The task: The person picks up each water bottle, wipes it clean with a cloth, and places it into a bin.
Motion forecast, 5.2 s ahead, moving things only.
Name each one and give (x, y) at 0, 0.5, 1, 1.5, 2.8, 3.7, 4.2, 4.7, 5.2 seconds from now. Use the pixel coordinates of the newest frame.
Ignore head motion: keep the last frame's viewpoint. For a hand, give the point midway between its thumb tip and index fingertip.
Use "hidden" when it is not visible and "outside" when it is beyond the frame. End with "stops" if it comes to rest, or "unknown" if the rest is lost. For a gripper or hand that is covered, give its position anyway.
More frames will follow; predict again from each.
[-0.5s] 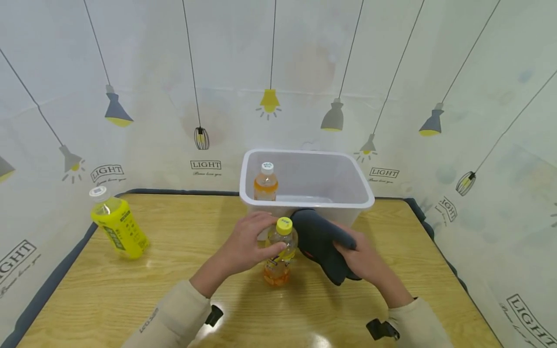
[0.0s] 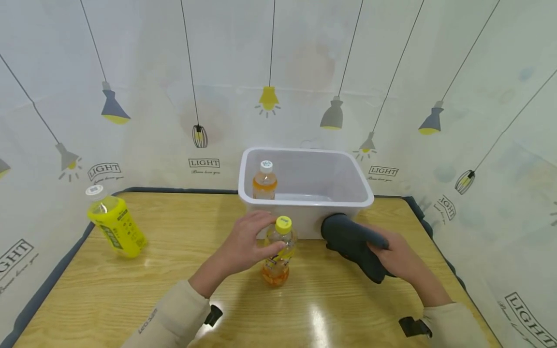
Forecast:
orange drink bottle with yellow cap: (278, 253) (279, 253) (280, 252) (280, 252) (284, 250) (310, 220) (315, 186) (317, 155) (314, 161)
dark gray cloth: (354, 245) (391, 238) (395, 262) (395, 266) (387, 270) stops
left hand: (285, 232) (284, 231) (286, 231) (286, 231) (292, 225) (316, 192) (317, 155) (312, 126) (317, 139)
right hand: (356, 229) (395, 232) (386, 267) (373, 276) (366, 242) (367, 198) (354, 194) stops

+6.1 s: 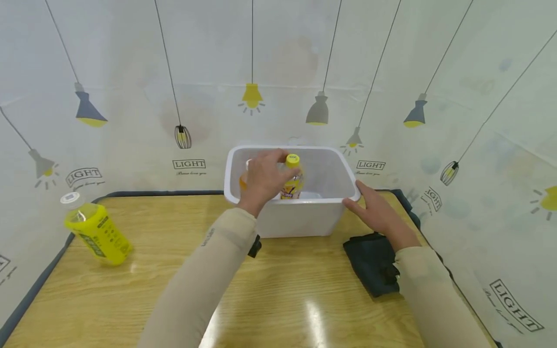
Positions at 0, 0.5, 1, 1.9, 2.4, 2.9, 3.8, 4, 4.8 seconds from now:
left hand: (295, 164) (295, 169) (295, 172) (291, 168) (284, 163) (269, 161) (179, 179) (148, 182) (82, 195)

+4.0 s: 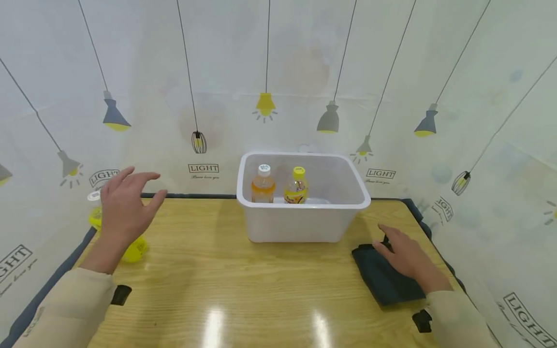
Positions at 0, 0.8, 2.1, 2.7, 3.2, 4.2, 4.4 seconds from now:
yellow bottle with white cap: (124, 237) (121, 229) (192, 241) (246, 253) (261, 253) (269, 253) (269, 253)
dark gray cloth: (388, 275) (388, 275) (388, 275) (388, 275) (388, 275) (369, 253) (354, 254)
left hand: (167, 183) (106, 194) (195, 213) (255, 225) (269, 226) (279, 228) (279, 228)
right hand: (372, 231) (369, 243) (365, 269) (363, 278) (371, 278) (371, 245) (359, 239)

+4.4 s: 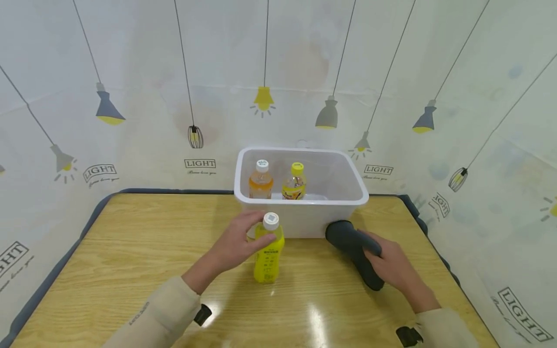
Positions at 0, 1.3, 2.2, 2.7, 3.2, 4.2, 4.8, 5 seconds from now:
dark gray cloth: (355, 251) (288, 239) (291, 243) (291, 266) (303, 262) (290, 256) (285, 237) (286, 238)
right hand: (357, 235) (283, 230) (290, 237) (286, 248) (283, 260) (287, 230) (282, 233) (284, 234)

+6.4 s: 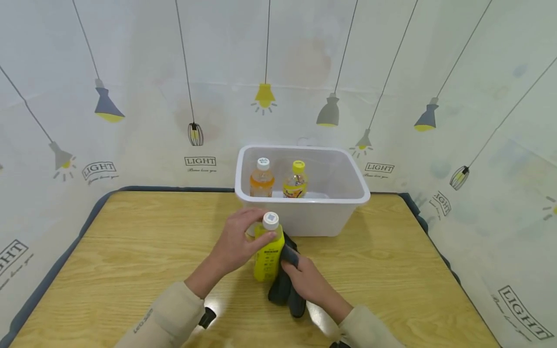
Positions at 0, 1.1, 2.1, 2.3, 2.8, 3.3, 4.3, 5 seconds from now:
dark gray cloth: (288, 275) (287, 240) (295, 253) (296, 252) (300, 251) (294, 261) (289, 269) (285, 242)
right hand: (281, 253) (282, 228) (295, 229) unknown

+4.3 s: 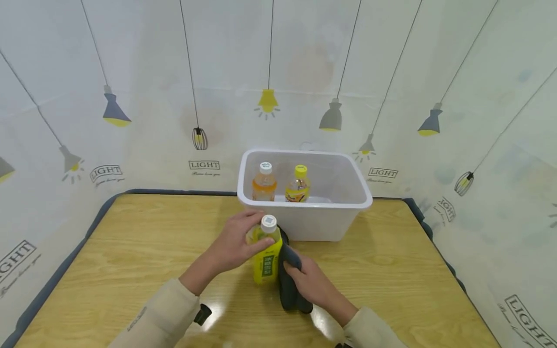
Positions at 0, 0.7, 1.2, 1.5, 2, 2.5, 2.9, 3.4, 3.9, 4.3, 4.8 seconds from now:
dark gray cloth: (290, 273) (286, 246) (287, 246) (288, 247) (283, 259) (293, 263) (293, 264) (286, 269) (288, 261) (286, 269) (287, 269)
right hand: (281, 249) (281, 226) (282, 232) (279, 235) (280, 241) (278, 255) (277, 252) (278, 243) (282, 239) (279, 252) (279, 253)

